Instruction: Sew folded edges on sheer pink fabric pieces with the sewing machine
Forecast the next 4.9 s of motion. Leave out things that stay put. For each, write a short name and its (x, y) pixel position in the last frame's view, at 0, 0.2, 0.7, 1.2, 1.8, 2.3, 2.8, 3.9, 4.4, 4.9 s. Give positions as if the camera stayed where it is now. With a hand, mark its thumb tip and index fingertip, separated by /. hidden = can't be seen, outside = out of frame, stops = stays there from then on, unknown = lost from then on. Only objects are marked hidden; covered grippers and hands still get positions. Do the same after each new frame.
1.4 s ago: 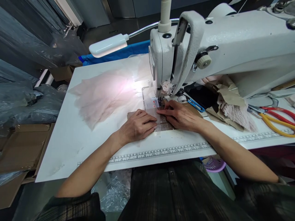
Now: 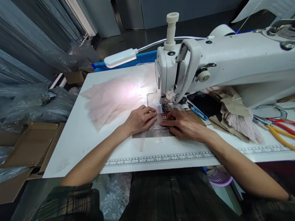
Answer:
sheer pink fabric piece: (151, 120) (152, 121) (153, 123) (155, 123) (154, 122) (155, 122) (156, 122) (157, 114) stops
left hand: (156, 119)/(158, 115) (157, 120)/(159, 115) (159, 125)/(159, 115) (160, 121)/(161, 111) (160, 121)/(161, 111) (162, 121)/(161, 114) (161, 123)/(162, 117) (162, 127)/(162, 125) (165, 126)/(163, 127) (165, 128)/(163, 129)
right hand: (171, 128)/(161, 127) (171, 128)/(161, 127) (170, 128)/(161, 127) (170, 124)/(163, 122) (170, 124)/(162, 121) (169, 124)/(162, 121) (169, 123)/(162, 119) (176, 116)/(169, 115) (173, 117)/(166, 115) (172, 121)/(164, 117)

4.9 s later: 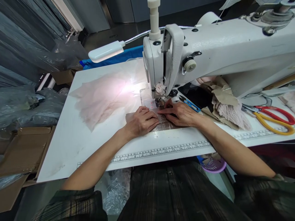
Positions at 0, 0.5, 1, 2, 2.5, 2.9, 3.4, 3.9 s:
sheer pink fabric piece: (150, 110) (150, 112) (149, 111) (149, 106) (148, 102) (147, 96) (146, 95) (145, 89)
left hand: (159, 123)/(157, 123) (158, 130)/(159, 126) (158, 134)/(158, 125) (156, 123)/(157, 113) (155, 119)/(156, 109) (155, 118)/(156, 106) (156, 119)/(155, 105) (154, 114)/(153, 101)
right hand: (166, 115)/(157, 112) (166, 116)/(157, 114) (165, 118)/(157, 114) (164, 115)/(158, 110) (164, 114)/(158, 108) (167, 107)/(164, 109) (168, 105)/(169, 105) (170, 105)/(170, 107)

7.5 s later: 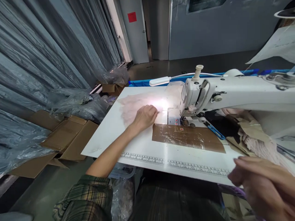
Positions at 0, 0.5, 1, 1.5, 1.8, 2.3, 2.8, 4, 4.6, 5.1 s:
sheer pink fabric piece: (147, 112) (179, 141) (177, 141) (175, 138) (173, 162) (178, 166) (167, 138) (171, 138) (167, 135) (167, 134)
left hand: (157, 113)/(156, 115) (197, 175)/(189, 172) (167, 124)/(165, 125) (183, 141)/(188, 142) (175, 142)/(178, 139) (175, 135)/(175, 128) (150, 122)/(154, 115) (175, 129)/(180, 127) (173, 134)/(173, 134) (172, 134)/(178, 126)
right hand: (255, 177)/(235, 161) (221, 158)/(210, 152) (185, 164)/(180, 159) (192, 130)/(184, 124) (189, 155)/(176, 159) (189, 161)/(179, 151) (184, 129)/(183, 128) (173, 134)/(174, 138) (190, 150)/(190, 153) (193, 190)/(193, 194)

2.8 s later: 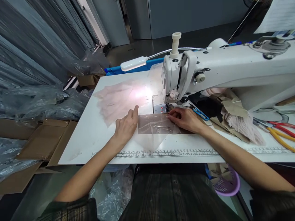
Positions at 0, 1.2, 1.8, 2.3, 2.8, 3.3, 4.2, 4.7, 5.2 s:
sheer pink fabric piece: (153, 130) (157, 130) (153, 126) (153, 126) (155, 126) (156, 125) (156, 126) (159, 128) (158, 125)
left hand: (133, 116)/(136, 107) (159, 120)/(165, 116) (158, 125)/(159, 124) (158, 125)/(163, 115) stops
right hand: (169, 117)/(169, 117) (157, 127)/(159, 130) (175, 141)/(176, 142) (180, 180)/(180, 184) (162, 148)/(156, 141) (184, 182)/(180, 184) (241, 154)/(225, 151) (169, 136)/(163, 132) (178, 140)/(176, 140)

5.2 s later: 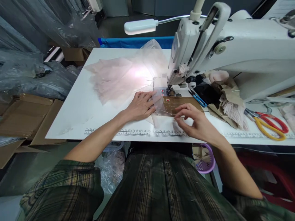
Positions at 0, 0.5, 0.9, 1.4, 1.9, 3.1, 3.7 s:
sheer pink fabric piece: (156, 107) (159, 104) (159, 104) (159, 104) (159, 104) (164, 109) (162, 106)
left hand: (156, 108)/(161, 98) (176, 115)/(182, 107) (192, 120)/(186, 124) (186, 121)/(182, 124) (178, 124)/(175, 127) (160, 108)/(161, 104) (157, 110)/(157, 98)
right hand: (176, 121)/(174, 121) (196, 124)/(192, 123) (198, 123)/(194, 123) (200, 118)/(198, 121) (231, 117)/(228, 121) (169, 136)/(167, 128) (201, 167)/(197, 164)

